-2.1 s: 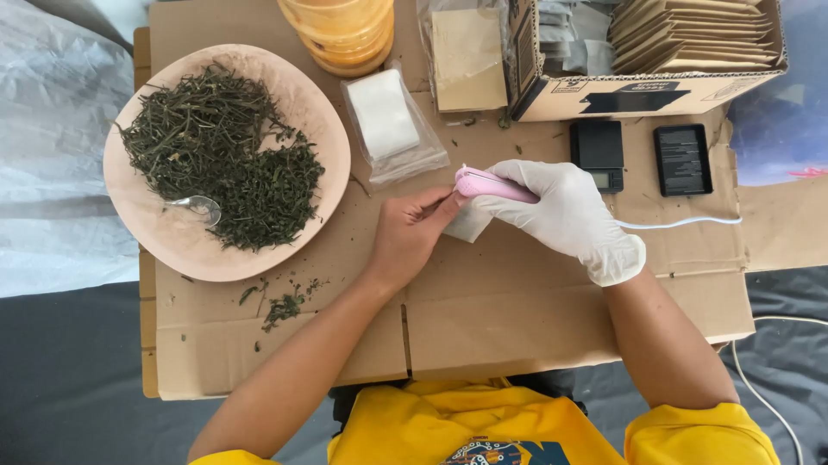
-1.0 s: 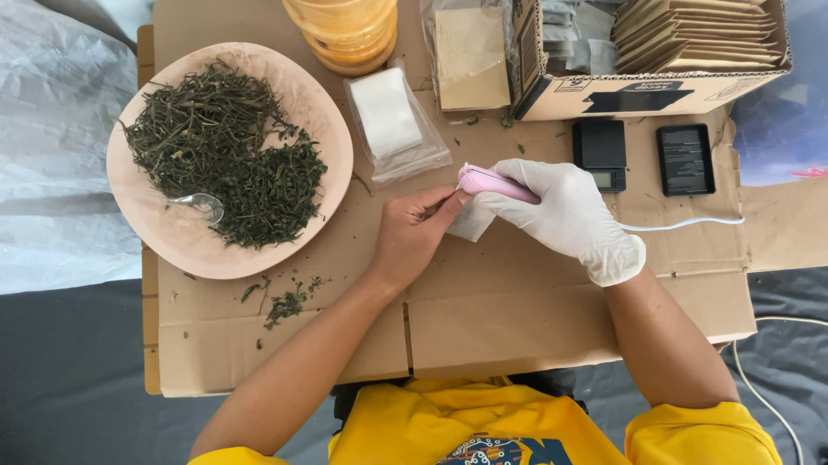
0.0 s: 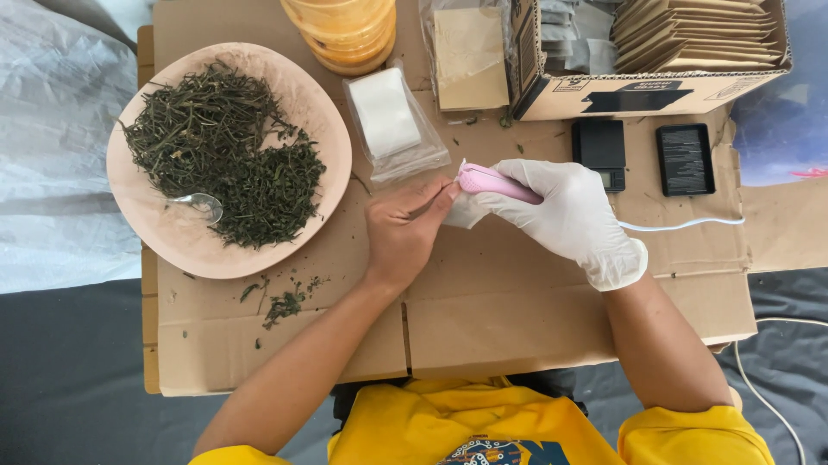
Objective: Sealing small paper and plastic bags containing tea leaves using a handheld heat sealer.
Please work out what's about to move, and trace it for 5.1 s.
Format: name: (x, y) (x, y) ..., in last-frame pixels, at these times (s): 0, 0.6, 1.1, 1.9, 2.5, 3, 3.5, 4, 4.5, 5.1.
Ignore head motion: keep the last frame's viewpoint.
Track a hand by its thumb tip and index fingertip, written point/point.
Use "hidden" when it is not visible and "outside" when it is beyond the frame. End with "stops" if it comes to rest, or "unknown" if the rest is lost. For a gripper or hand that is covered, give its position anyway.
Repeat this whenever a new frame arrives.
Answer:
pink handheld heat sealer: (499, 183) (511, 181) (524, 169) (506, 186) (501, 186) (498, 187) (503, 188) (508, 183) (524, 169) (501, 186)
white filled tea bag: (466, 208) (451, 190) (441, 177) (461, 209) (468, 210) (466, 209) (466, 211) (452, 191) (428, 171) (462, 209)
left hand: (456, 183)/(463, 178) (433, 177)/(437, 172) (418, 171)/(417, 157) (453, 188)/(449, 178) (459, 192)/(461, 178) (453, 192)/(459, 195) (450, 191)/(457, 182) (429, 176)/(433, 168) (399, 160)/(401, 154) (446, 184)/(451, 181)
right hand: (473, 204)/(486, 168) (480, 200)/(494, 168) (483, 191)/(494, 152) (477, 208)/(488, 170) (468, 212)/(483, 168) (471, 211)/(484, 172) (467, 210)/(479, 171) (479, 205)/(492, 168) (487, 190)/(500, 155) (478, 208)/(491, 177)

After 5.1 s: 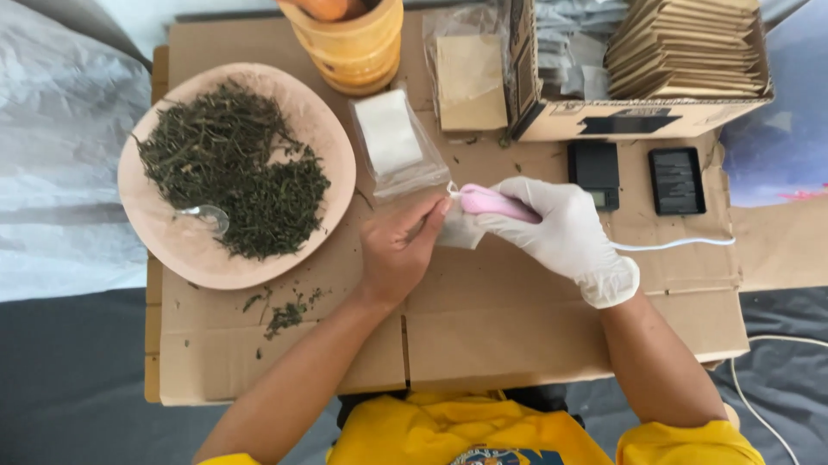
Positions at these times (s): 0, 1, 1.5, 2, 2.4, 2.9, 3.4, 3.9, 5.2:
white filled tea bag: (461, 226) (466, 231) (460, 226) (449, 209) (447, 212) (446, 209) (460, 228) (461, 226) (466, 232)
left hand: (445, 202)/(450, 199) (451, 212)/(457, 207) (444, 206)/(448, 201) (429, 195)/(431, 187) (463, 214)/(459, 200) (459, 208)/(455, 195) (472, 224)/(472, 214) (475, 225)/(474, 213) (481, 227)/(474, 235)
right hand: (476, 225)/(489, 195) (471, 228)/(482, 198) (476, 225)/(487, 194) (488, 220)/(503, 191) (482, 220)/(494, 193) (472, 219)/(486, 177) (466, 226)/(481, 197) (472, 210)/(487, 187) (471, 208)/(477, 202)

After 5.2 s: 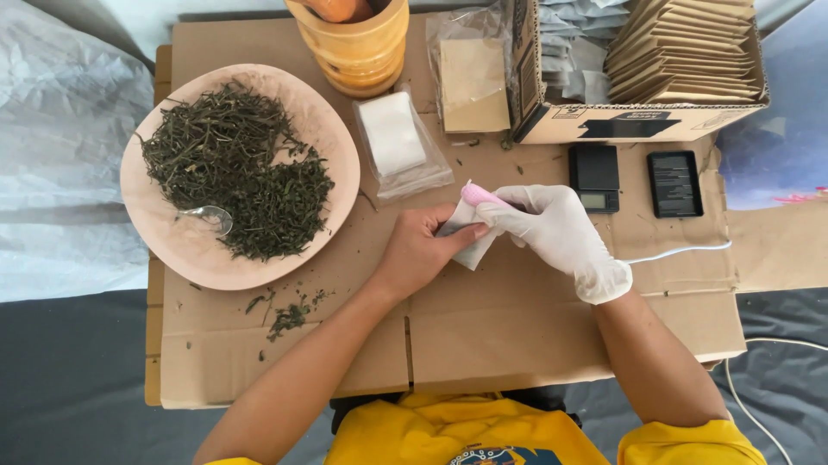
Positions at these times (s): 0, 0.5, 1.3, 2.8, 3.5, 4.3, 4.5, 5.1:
pink handheld heat sealer: (489, 200) (488, 198) (519, 173) (503, 224) stops
white filled tea bag: (471, 234) (471, 232) (445, 208) (445, 197) (421, 188) hidden hidden (403, 176)
brown kraft paper pouch: (474, 85) (474, 85) (474, 85) (474, 89) (503, 127) (439, 193) (446, 195) (428, 214)
left hand: (487, 229)/(479, 237) (483, 229)/(478, 234) (453, 207)/(450, 196) (450, 197)/(446, 181) (418, 177)/(416, 169) (496, 223)/(485, 173) (500, 213)/(469, 160) (411, 228)/(448, 141)
right hand: (476, 210)/(481, 204) (477, 203)/(478, 210) (489, 186)/(512, 156) (493, 133)/(493, 138) (541, 135)/(533, 126) (493, 205)/(486, 194) (502, 198)/(500, 184) (514, 197)/(517, 155)

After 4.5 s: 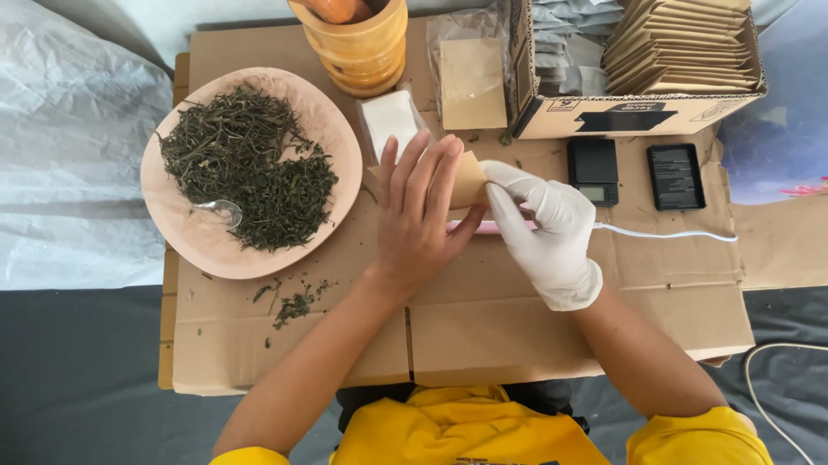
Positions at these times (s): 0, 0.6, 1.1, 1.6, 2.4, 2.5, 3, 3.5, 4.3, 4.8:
brown kraft paper pouch: (437, 182) (414, 190) (453, 206) (443, 199) (442, 193) (443, 193) (445, 208) (439, 206) (443, 213) (436, 206)
left hand: (491, 200)/(458, 147) (400, 209)/(436, 129) (448, 187)/(455, 196) (452, 192)/(442, 193) (450, 191)/(443, 186) (453, 195)/(447, 189) (478, 234)/(486, 179) (463, 228)/(488, 177) (422, 245)/(465, 170) (396, 221)/(457, 158)
right hand: (494, 186)/(490, 171) (503, 183)/(505, 142) (496, 169)/(504, 130) (481, 181)/(491, 157) (476, 195)/(482, 174) (471, 197)/(481, 178) (478, 214)/(473, 205) (458, 220)/(463, 207) (483, 217)/(489, 227) (457, 254)/(467, 231)

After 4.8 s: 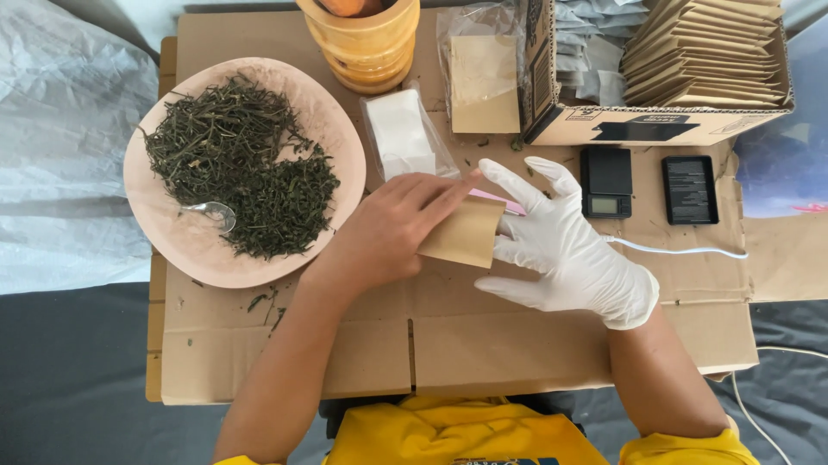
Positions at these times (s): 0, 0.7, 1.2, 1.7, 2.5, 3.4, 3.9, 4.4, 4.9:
white filled tea bag: (410, 167) (410, 167) (410, 167) (410, 167) (410, 167) (425, 207) (499, 196) (479, 212) (475, 226)
brown kraft paper pouch: (455, 230) (462, 214) (462, 211) (457, 212) (403, 184) (393, 175) (459, 229) (454, 233) (450, 239)
left hand: (404, 232)/(476, 173) (391, 182)/(451, 140) (396, 193)/(452, 140) (442, 241)/(482, 166) (414, 183)/(411, 133) (429, 184)/(409, 131) (488, 272)/(495, 242) (483, 274)/(494, 234) (476, 284)/(485, 251)
right hand: (471, 274)/(483, 251) (478, 283)/(458, 247) (476, 273)/(463, 221) (463, 276)/(511, 247) (500, 185)/(505, 158) (461, 190)/(467, 174) (534, 171)/(554, 157) (509, 188)/(518, 176) (518, 195)/(515, 194)

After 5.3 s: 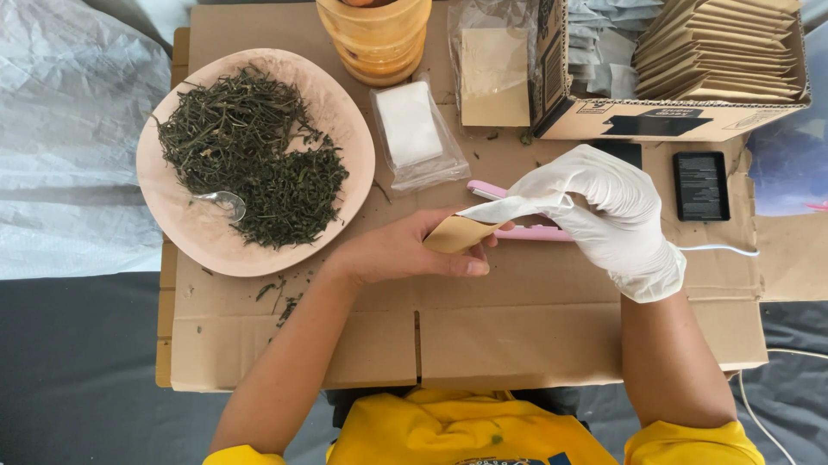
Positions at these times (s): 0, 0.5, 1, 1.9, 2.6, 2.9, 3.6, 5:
white filled tea bag: (494, 209) (484, 217) (477, 209) (459, 209) hidden hidden hidden hidden
brown kraft paper pouch: (459, 232) (459, 235) (458, 231) (454, 225) (458, 223) (461, 232) (454, 218) (474, 242)
left hand: (478, 280)/(494, 243) (491, 277)/(503, 239) (491, 275)/(508, 211) (486, 267)/(502, 186) (497, 254)/(498, 164) (499, 244)/(504, 169) (475, 217)/(474, 144) (463, 199)/(466, 176)
right hand: (525, 194)/(522, 194) (484, 203)/(477, 204) (485, 209)/(482, 184) (485, 209)/(476, 200) (478, 265)/(474, 212) (467, 269)/(479, 223) (490, 199)/(496, 186) (490, 199)/(492, 178)

